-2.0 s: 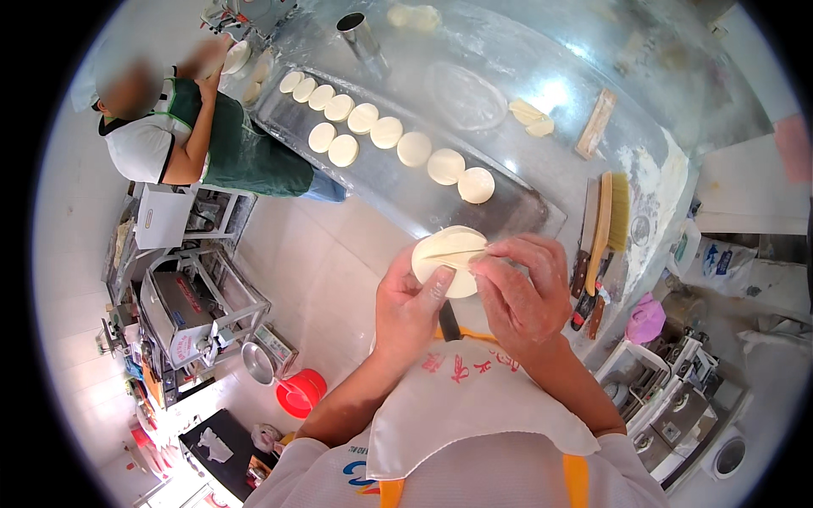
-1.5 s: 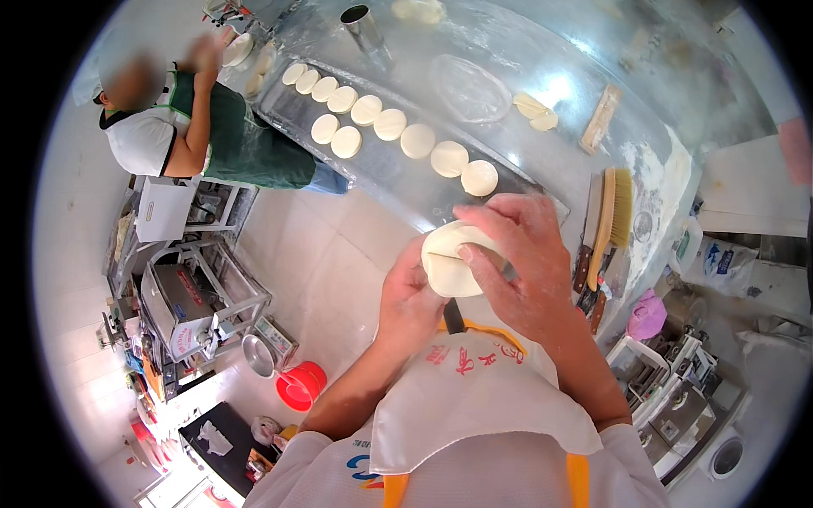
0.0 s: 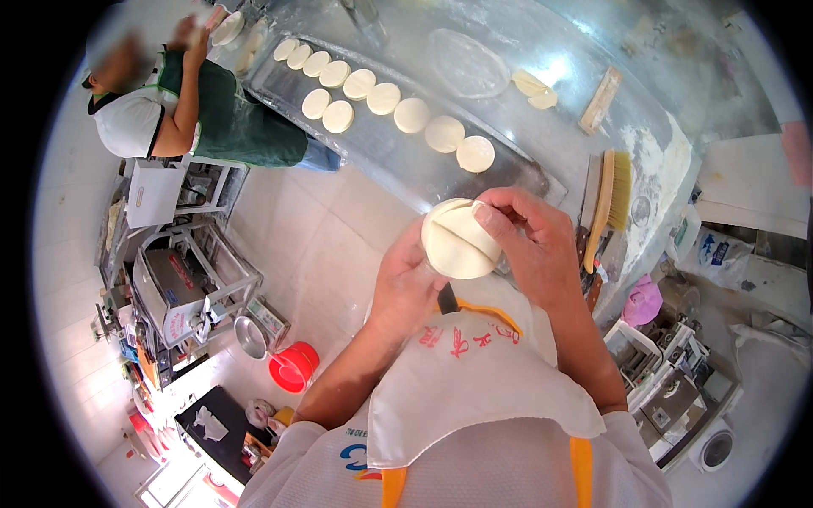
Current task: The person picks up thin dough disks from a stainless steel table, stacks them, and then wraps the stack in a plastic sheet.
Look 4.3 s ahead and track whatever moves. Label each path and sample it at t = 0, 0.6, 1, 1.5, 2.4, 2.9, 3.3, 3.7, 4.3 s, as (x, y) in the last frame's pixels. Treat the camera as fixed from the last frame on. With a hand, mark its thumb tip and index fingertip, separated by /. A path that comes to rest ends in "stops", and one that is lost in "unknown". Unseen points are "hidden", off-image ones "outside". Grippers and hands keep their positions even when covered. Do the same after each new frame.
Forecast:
stack of round dough disks: (461, 239) (456, 235) (451, 244) (450, 244) (425, 263) (426, 246) (449, 255) (462, 243) (484, 240)
single thin dough disk: hidden (524, 200) (533, 164) (541, 122) stops
left hand: (451, 250)/(452, 210) (442, 256)/(451, 209) (440, 252)/(443, 218) (439, 254)/(444, 218) (406, 271)/(437, 234) (422, 245)/(453, 226) (441, 246)/(440, 244) (457, 232)/(457, 233) (470, 229)/(483, 223)
right hand: (487, 213)/(483, 211) (540, 185)/(534, 172) (492, 220)/(491, 191) (492, 252)/(489, 238) (495, 258)/(506, 211) (495, 243)/(488, 218) (484, 199)/(447, 206) (479, 203)/(444, 218) (481, 228)/(480, 201)

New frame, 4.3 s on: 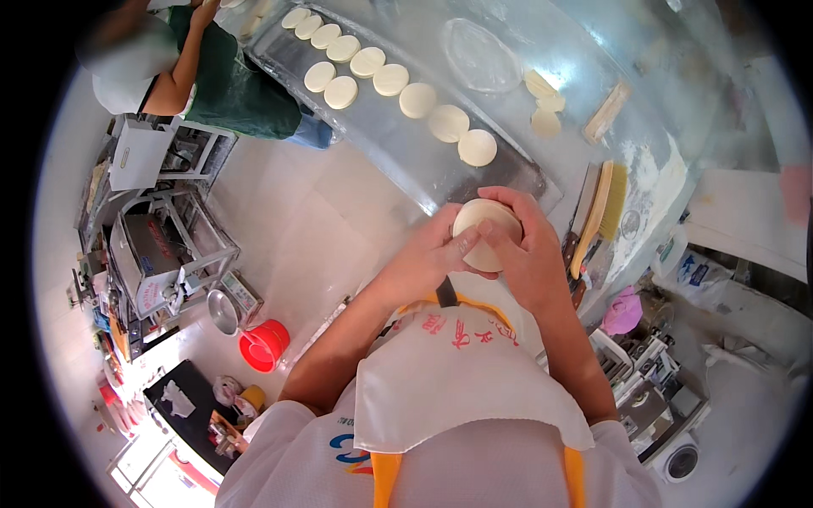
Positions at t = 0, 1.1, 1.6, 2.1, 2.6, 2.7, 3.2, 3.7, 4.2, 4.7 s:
stack of round dough disks: (486, 234) (552, 187) (511, 213) (500, 220) (498, 188) (502, 188) (478, 103) (498, 84) (511, 93) (504, 81)
left hand: (474, 221)/(486, 216) (443, 210)/(448, 228) (486, 153)/(535, 180) (506, 214)/(509, 205) (512, 185)/(511, 181) (515, 179)/(515, 177) (472, 84)/(477, 96) (494, 74)/(493, 87) (498, 88)/(489, 93) (479, 112)/(486, 109)
right hand: (486, 221)/(487, 194) (562, 186)/(564, 174) (525, 208)/(521, 191) (537, 208)/(535, 192) (545, 186)/(532, 183) (546, 167)/(520, 168) (492, 89)/(485, 90) (508, 74)/(505, 72) (522, 90)/(516, 78) (528, 88)/(519, 70)

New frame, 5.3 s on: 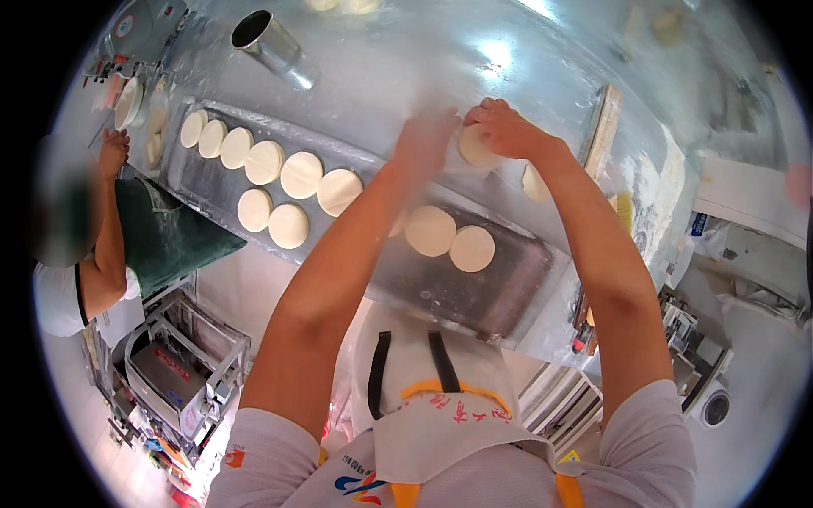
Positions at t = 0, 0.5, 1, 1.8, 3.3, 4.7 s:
stack of round dough disks: (471, 249) (471, 249) (471, 249) (471, 249) (454, 284) (566, 269)
left hand: (439, 145)/(458, 118) (441, 150)/(460, 113) (441, 154)/(460, 114) (416, 210)/(414, 198) (469, 304)/(462, 296) (455, 325)/(451, 321)
right hand: (485, 137)/(471, 128) (488, 146)/(476, 130) (492, 147)/(476, 141) (486, 225)/(482, 209) (533, 287)/(519, 285) (596, 295)/(585, 273)

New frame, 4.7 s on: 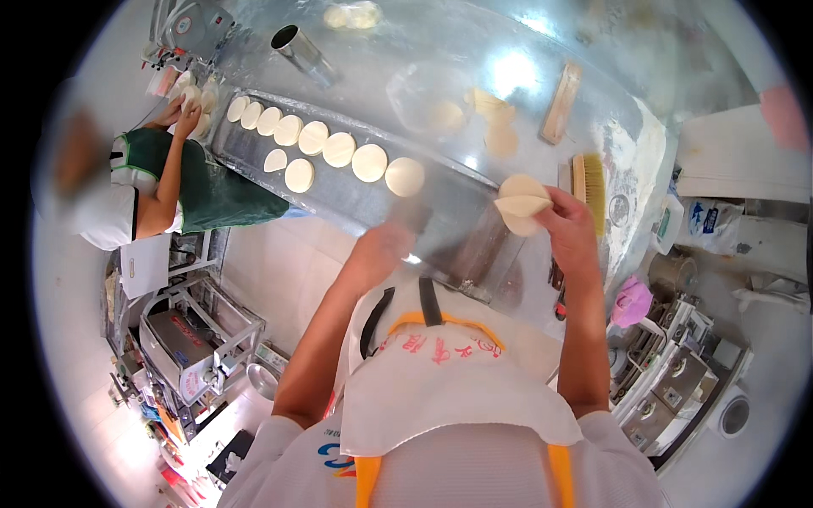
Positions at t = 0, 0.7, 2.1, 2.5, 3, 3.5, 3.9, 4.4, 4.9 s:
stack of round dough disks: (522, 204) (479, 232) hidden (460, 201) (466, 243) (498, 203) (475, 244) (459, 231) (508, 197)
wooden brush with yellow bristles: (588, 199) (588, 199) (508, 234) (584, 217) stops
left hand: (412, 241)/(413, 243) (478, 180)/(509, 206) (467, 176)/(482, 172) (463, 197)/(470, 189) (479, 236)/(475, 231) (416, 227)/(409, 235) (456, 179)/(474, 182) (460, 229)/(464, 213) (406, 214)/(417, 223)
right hand: (535, 206)/(527, 191) (484, 230)/(486, 215) (563, 283)/(554, 267) (578, 257)/(591, 243) (495, 245)/(473, 232) (510, 205)/(506, 191) (476, 239)/(471, 220) (478, 227)/(460, 222) (510, 205)/(505, 193)

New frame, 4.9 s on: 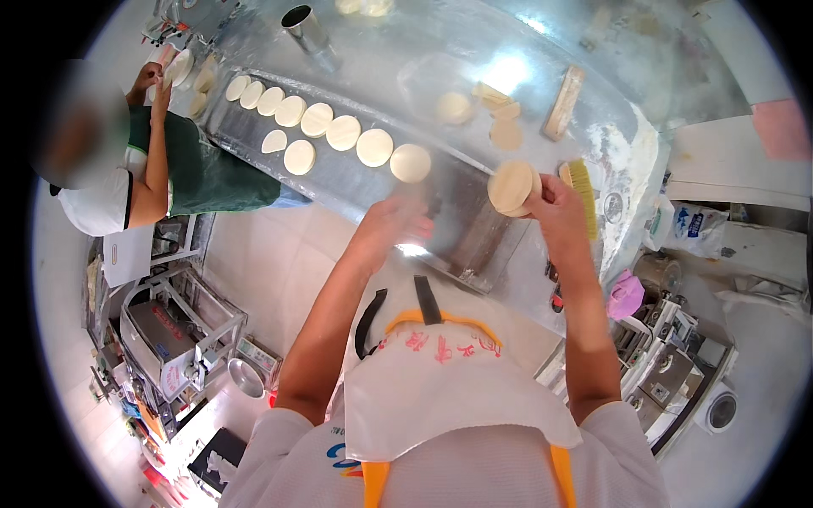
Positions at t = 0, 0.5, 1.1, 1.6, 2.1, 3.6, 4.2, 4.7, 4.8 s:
stack of round dough disks: (513, 188) (480, 210) (477, 217) (496, 208) (477, 224) (506, 248) (494, 215) (503, 211) (500, 205)
left hand: (416, 198)/(424, 209) (471, 145)/(508, 180) (474, 202)/(459, 200) (448, 157)/(460, 171) (485, 219)/(488, 207) (517, 274)/(538, 205) (512, 256)/(499, 206) (491, 232)/(499, 185) (489, 228)/(497, 180)
right hand: (522, 193)/(515, 182) (491, 210)/(489, 185) (494, 212)/(478, 201) (514, 202)/(506, 185) (504, 196)/(495, 186) (520, 250)/(531, 221) (513, 217)/(496, 190) (500, 220)/(482, 190) (499, 218)/(484, 186)

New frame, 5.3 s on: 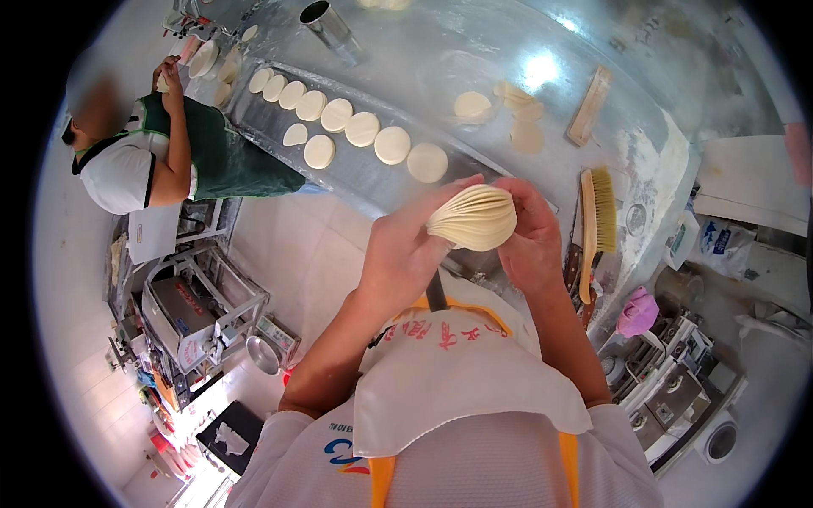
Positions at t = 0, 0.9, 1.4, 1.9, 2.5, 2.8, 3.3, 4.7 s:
stack of round dough disks: (474, 217) (446, 205) (467, 146) (452, 89) (446, 85) stops
stack of round dough disks: (427, 163) (427, 163) (427, 163) (427, 163) (427, 163) (423, 164) (392, 220) (384, 230)
left hand: (452, 232)/(471, 185) (466, 239)/(451, 187) (457, 144)/(468, 138) (456, 93)/(455, 91) (382, 198)/(389, 200) (383, 245)/(388, 245) (391, 237)/(397, 229) (387, 252)/(393, 230)
right hand: (483, 227)/(490, 188) (472, 200)/(449, 188) (473, 135)/(474, 132) (456, 84)/(453, 80) (434, 141)/(431, 134) (432, 163)/(423, 149) (399, 219)/(396, 203) (406, 254)/(390, 246)

